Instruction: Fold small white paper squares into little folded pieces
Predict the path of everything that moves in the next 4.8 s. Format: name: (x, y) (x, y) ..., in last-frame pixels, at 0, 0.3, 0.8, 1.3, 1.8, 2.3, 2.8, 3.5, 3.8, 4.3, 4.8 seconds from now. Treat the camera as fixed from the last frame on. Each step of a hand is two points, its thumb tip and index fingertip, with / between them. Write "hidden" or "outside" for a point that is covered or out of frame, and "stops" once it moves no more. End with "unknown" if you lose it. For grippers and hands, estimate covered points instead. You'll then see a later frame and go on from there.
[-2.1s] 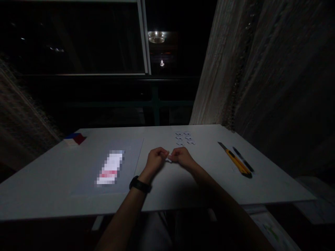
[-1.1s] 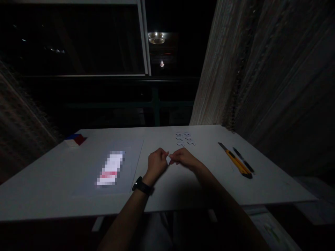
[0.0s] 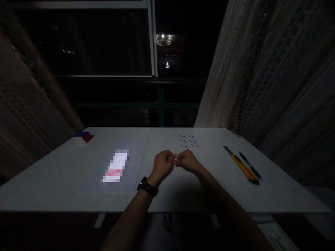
small white folded paper: (175, 160) (176, 157) (175, 158) (172, 154) (174, 152) (174, 153) (174, 153) (175, 155) (175, 155) (176, 158) (174, 158)
left hand: (174, 156)/(174, 159) (175, 154)/(174, 156) (173, 155)/(173, 158) (170, 151)/(170, 153) (177, 155)/(172, 149) (175, 155)/(173, 150) (176, 157)/(174, 150) (176, 154)/(174, 153) stops
right hand: (174, 163)/(176, 165) (175, 159)/(176, 159) (173, 161)/(175, 159) (174, 159)/(172, 151) (176, 155)/(174, 150) (176, 155)/(175, 151) (177, 153)/(176, 149) (176, 155)/(176, 152) (177, 156)/(176, 152) (178, 158)/(177, 154) (176, 159)/(176, 153)

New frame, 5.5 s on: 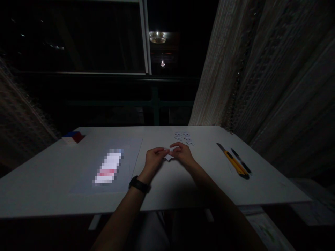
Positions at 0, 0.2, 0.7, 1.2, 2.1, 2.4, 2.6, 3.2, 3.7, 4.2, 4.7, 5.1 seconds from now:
small white folded paper: (169, 155) (169, 153) (169, 154) (168, 151) (169, 148) (171, 148) (171, 146) (168, 147) (168, 151) stops
right hand: (169, 154)/(171, 148) (169, 153)/(171, 150) (168, 150)/(171, 154) (168, 151)/(169, 150) (170, 149)/(169, 148) (173, 149)/(170, 147) (173, 149)/(170, 142) (171, 148)/(170, 146) (171, 150)/(169, 146) (170, 152)/(168, 150) stops

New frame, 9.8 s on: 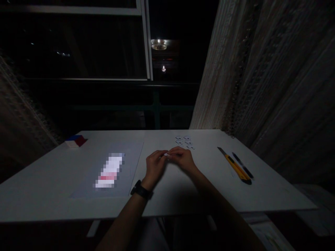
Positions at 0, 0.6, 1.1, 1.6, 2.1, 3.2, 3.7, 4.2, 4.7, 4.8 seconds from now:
right hand: (167, 157)/(168, 155) (170, 155)/(170, 153) (169, 155)/(169, 154) (168, 158)/(168, 156) (168, 156)/(169, 156) (171, 152)/(173, 148) (170, 151)/(173, 149) (171, 151)/(171, 151) stops

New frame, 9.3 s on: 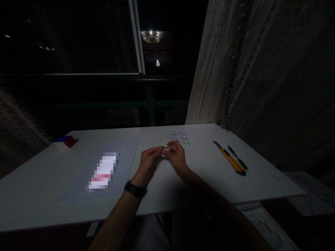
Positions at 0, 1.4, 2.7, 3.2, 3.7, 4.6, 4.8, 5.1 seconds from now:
small white folded paper: (165, 150) (164, 150) (167, 151) (164, 156) (166, 158) stops
left hand: (163, 150)/(163, 148) (161, 148)/(164, 148) (165, 151)/(164, 150) (163, 150)/(162, 151) (165, 152)/(163, 159) (169, 152)/(167, 161) stops
right hand: (163, 151)/(169, 146) (161, 153)/(164, 147) (162, 154)/(165, 148) (163, 154)/(168, 149) (164, 156)/(168, 151) (169, 159)/(172, 161) (169, 158)/(172, 159) (168, 158)/(171, 158)

